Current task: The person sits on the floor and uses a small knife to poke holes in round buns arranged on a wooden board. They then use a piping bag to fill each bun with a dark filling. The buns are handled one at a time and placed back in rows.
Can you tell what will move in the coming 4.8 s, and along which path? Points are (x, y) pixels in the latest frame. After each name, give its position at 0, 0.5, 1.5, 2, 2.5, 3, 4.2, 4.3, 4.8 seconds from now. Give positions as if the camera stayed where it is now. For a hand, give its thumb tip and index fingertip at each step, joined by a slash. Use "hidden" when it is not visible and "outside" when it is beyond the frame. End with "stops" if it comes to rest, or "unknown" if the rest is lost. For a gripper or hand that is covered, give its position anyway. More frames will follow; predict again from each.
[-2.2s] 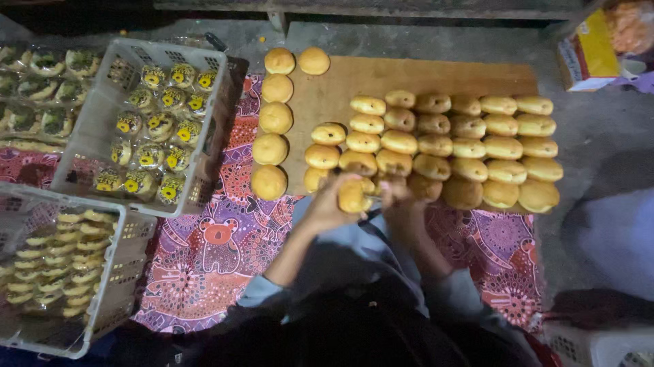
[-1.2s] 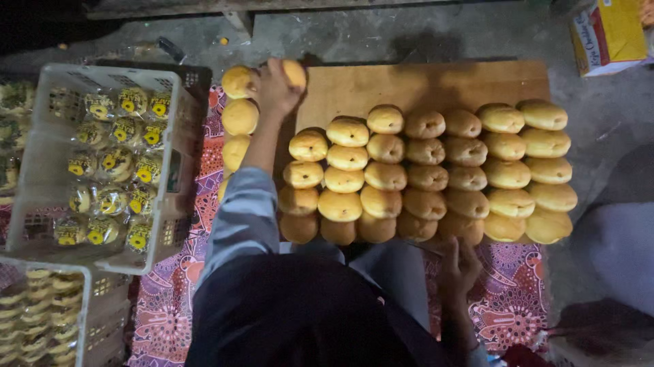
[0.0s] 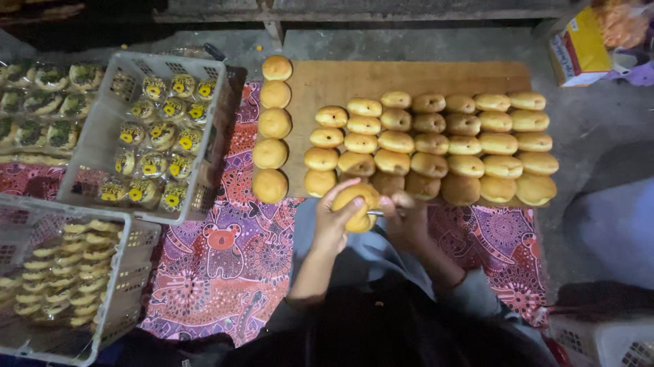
round golden bun: (357, 207) (352, 218) (333, 104) (336, 93) stops
round golden bun: (270, 186) (270, 186) (270, 186) (270, 186) (273, 182) (319, 214) (347, 228) (346, 226) (341, 219)
small metal knife: (380, 212) (383, 213) (449, 191) (431, 212) (414, 232) (365, 217) (379, 218) (376, 216) (372, 214)
left hand: (363, 202)/(361, 182) (352, 206)/(349, 193) (335, 122)/(328, 94) (323, 96)/(323, 76) (276, 190)/(252, 185) (299, 201)/(310, 186) (350, 212)/(346, 199) (345, 209)/(343, 196) (365, 228)/(337, 198)
right hand: (383, 198)/(390, 212) (372, 203)/(377, 210) (479, 177)/(472, 187) (474, 217)/(472, 233) (432, 218)/(433, 229) (370, 222)/(374, 215) (371, 201)/(375, 213) (366, 199)/(372, 211) (360, 197)/(361, 208)

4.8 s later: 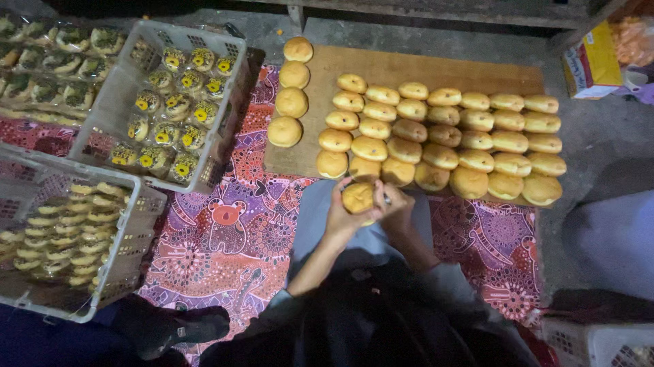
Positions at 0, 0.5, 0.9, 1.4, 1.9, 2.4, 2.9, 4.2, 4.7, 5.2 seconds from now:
round golden bun: (358, 198) (294, 156) (302, 155) (301, 161) stops
round golden bun: (285, 131) (285, 131) (285, 131) (298, 115) (344, 176) (367, 195) (374, 189) (303, 136) stops
round golden bun: (291, 103) (291, 103) (291, 103) (291, 103) (291, 103) (291, 103) (291, 103) (291, 103) (315, 121) (346, 186)
small metal knife: (386, 199) (432, 193) (452, 219) (413, 199) (378, 190) (394, 202) (405, 187) (408, 185) (376, 154) (373, 189)
left hand: (378, 212)/(352, 182) (295, 171)/(294, 144) (293, 169)/(296, 146) (307, 128)/(283, 117) (330, 165)/(336, 152) (370, 183)/(372, 168) (373, 178)/(374, 167) (283, 101)/(279, 103) (298, 114)/(304, 102) (353, 175)/(357, 163)
right hand: (376, 181)/(376, 193) (457, 178)/(451, 191) (472, 204)/(471, 223) (428, 191)/(430, 191) (381, 190)/(391, 195) (396, 186)/(396, 199) (399, 171)/(399, 175) (427, 170)/(428, 182) (383, 161)/(385, 154) (375, 179)/(380, 188)

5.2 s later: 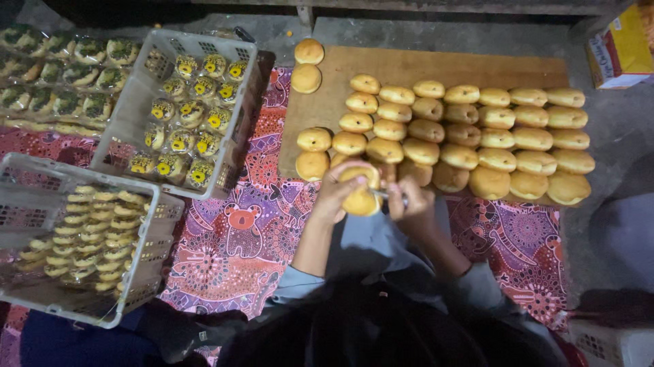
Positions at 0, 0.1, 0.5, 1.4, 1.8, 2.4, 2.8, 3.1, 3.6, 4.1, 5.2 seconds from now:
round golden bun: (360, 192) (368, 202) (380, 204) (347, 166) (324, 119) stops
round golden bun: (306, 79) (306, 79) (306, 79) (306, 79) (306, 79) (322, 73) (351, 140) (364, 172) (372, 184) (363, 161) (333, 102)
small metal knife: (387, 195) (396, 200) (408, 199) (382, 169) (414, 161) (404, 147) (383, 137) (394, 170) (394, 172) (388, 155) (447, 136)
left hand: (366, 180)/(370, 168) (377, 187)/(380, 177) (380, 184)/(383, 176) (353, 186)/(353, 147) (313, 116)/(337, 108) (328, 70)/(313, 57) (336, 119)/(343, 113) (372, 155)/(375, 144) (367, 167)/(369, 160) (381, 168)/(364, 141) (326, 50)/(307, 38)
right hand: (389, 184)/(395, 193) (387, 190)/(391, 197) (398, 183)/(404, 194) (397, 157)/(397, 158) (433, 143)/(432, 151) (420, 135)/(419, 139) (388, 136)/(393, 137) (382, 159)/(389, 168) (385, 159)/(391, 167) (378, 141)/(382, 147) (466, 121)/(466, 128)

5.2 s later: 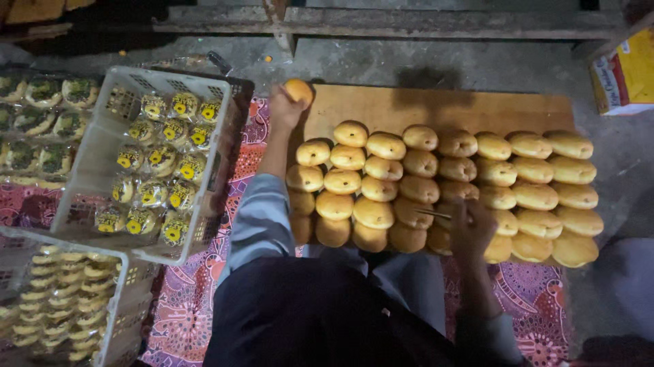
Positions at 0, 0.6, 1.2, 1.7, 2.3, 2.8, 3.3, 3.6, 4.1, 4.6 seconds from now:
round golden bun: (296, 94) (354, 221) (374, 272) (366, 264) (313, 169) (326, 122) (348, 134) (354, 141) stops
small metal knife: (437, 214) (392, 234) (406, 261) (393, 247) (377, 189) (458, 255) outside outside hidden hidden
left hand: (305, 97)/(284, 85) (340, 203)/(349, 191) (373, 250)/(378, 239) (361, 242)/(366, 229) (320, 185)/(324, 154) (324, 127)/(329, 114) (353, 163)/(346, 124) (352, 155)/(324, 118) (314, 220)/(299, 216) (414, 247)/(411, 241)
right hand: (458, 201)/(459, 206) (397, 233)/(407, 234) (395, 248)/(397, 256) (372, 239)/(376, 245) (392, 178)/(407, 181) (472, 244)/(467, 252) outside outside outside outside

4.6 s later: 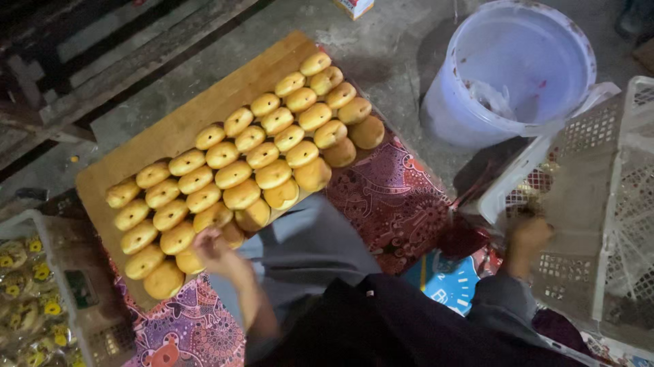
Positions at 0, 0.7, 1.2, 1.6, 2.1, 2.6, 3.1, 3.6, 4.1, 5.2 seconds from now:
thin, nearly empty piping bag: hidden (404, 179) (415, 196) (413, 191) (414, 189) (407, 189) (408, 194) (412, 209) (403, 249) (420, 238)
left hand: (219, 234)/(210, 233) (416, 210)/(414, 214) (407, 224)/(413, 227) (409, 218)/(414, 224) (410, 216)/(415, 223) (416, 220)/(423, 223) (418, 222)/(420, 228) (420, 233)/(419, 228) (411, 267)/(415, 260) (417, 278)/(415, 282)
right hand: (525, 209)/(530, 219) (403, 156)/(395, 152) (399, 147)/(390, 150) (387, 150)/(389, 153) (387, 148)/(387, 144) (384, 146)/(384, 151) (381, 146)/(377, 148) (378, 138)/(379, 147) (409, 229)/(402, 218) (424, 216)/(421, 214)

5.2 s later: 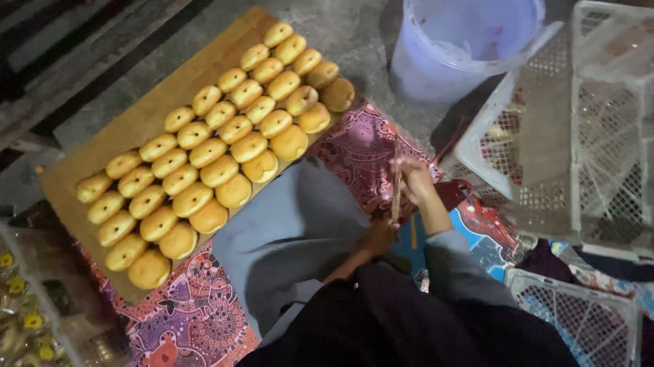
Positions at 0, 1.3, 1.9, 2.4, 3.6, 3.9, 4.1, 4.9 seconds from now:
thin, nearly empty piping bag: (396, 187) (375, 154) (376, 149) (390, 153) hidden hidden hidden hidden
translucent white plastic bucket: (467, 39) (467, 39) (467, 39) (467, 39) (415, 105) (423, 101) (417, 104) (434, 87)
piping bag of brown filling: hidden hidden hidden hidden (422, 107) (422, 107) (419, 106) (415, 92)
left hand: (400, 225)/(399, 230) (374, 182)/(375, 179) (376, 184)/(378, 188) (390, 196)/(386, 193) (373, 158)/(353, 153) (376, 155)/(367, 144) (374, 153)/(371, 146) (383, 137)/(375, 131)
right hand: (397, 164)/(394, 162) (359, 110)/(357, 109) (352, 102)/(350, 105) (382, 124)/(378, 130) (404, 162)/(400, 162) (402, 155)/(394, 157) (402, 120)/(398, 112) (415, 94)/(414, 87)

